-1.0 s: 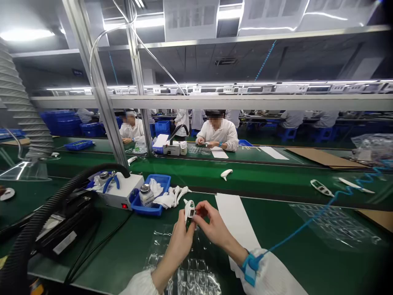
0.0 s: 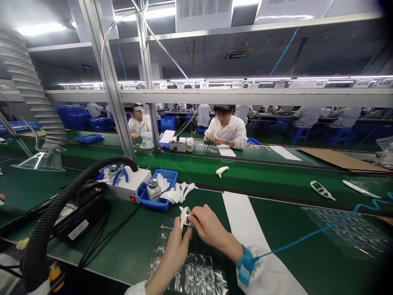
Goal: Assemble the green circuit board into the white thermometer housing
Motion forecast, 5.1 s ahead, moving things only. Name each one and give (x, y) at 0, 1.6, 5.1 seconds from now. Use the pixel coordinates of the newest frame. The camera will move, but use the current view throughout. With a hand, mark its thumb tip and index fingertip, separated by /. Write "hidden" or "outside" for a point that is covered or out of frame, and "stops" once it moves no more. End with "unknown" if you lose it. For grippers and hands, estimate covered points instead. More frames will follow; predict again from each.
white thermometer housing with green circuit board: (185, 220) hidden outside
white thermometer front cover with buttons: (322, 190) (285, 181) outside
right hand: (190, 217)/(193, 225) (287, 186)/(285, 184) (196, 285)/outside

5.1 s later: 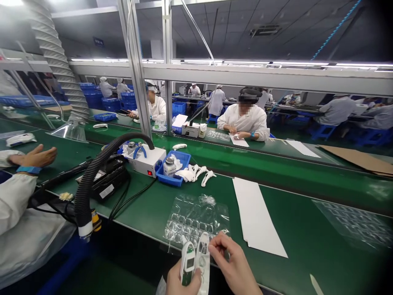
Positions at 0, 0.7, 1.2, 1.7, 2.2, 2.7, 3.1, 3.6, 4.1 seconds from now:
white thermometer housing with green circuit board: (187, 264) (158, 265) (134, 265) (74, 281) (69, 287) (96, 276) (107, 281) (91, 269) (121, 278)
white thermometer front cover with buttons: (203, 258) (202, 257) (155, 252) (88, 266) (84, 270) (131, 272) (148, 274) (152, 275) (154, 273)
right hand: (210, 243)/(214, 256) (203, 244)/(210, 249) (149, 250)/(148, 257) (92, 246)/(88, 268) (89, 249)/(84, 271) (135, 255)/(122, 279) (152, 260)/(139, 269) (158, 257)/(143, 269) (159, 265)/(148, 269)

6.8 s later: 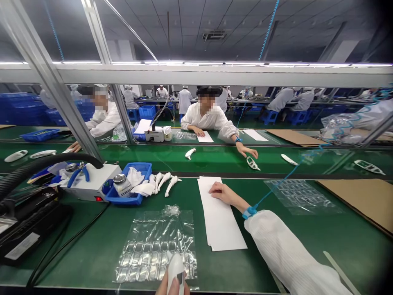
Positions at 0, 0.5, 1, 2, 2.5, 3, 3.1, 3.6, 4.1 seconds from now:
white thermometer housing with green circuit board: hidden hidden (163, 284) outside outside outside outside outside (165, 255)
white thermometer front cover with buttons: hidden hidden (165, 280) (168, 292) (168, 292) (167, 293) (168, 294) (166, 291) (163, 252)
right hand: (211, 194)/(210, 195) (213, 193)/(210, 195) (198, 214)/(200, 219) (166, 264)/(169, 276) (166, 266)/(170, 277) (167, 267)/(171, 277) (166, 267)/(171, 276) (159, 280)/(158, 267) (170, 230)/(169, 230)

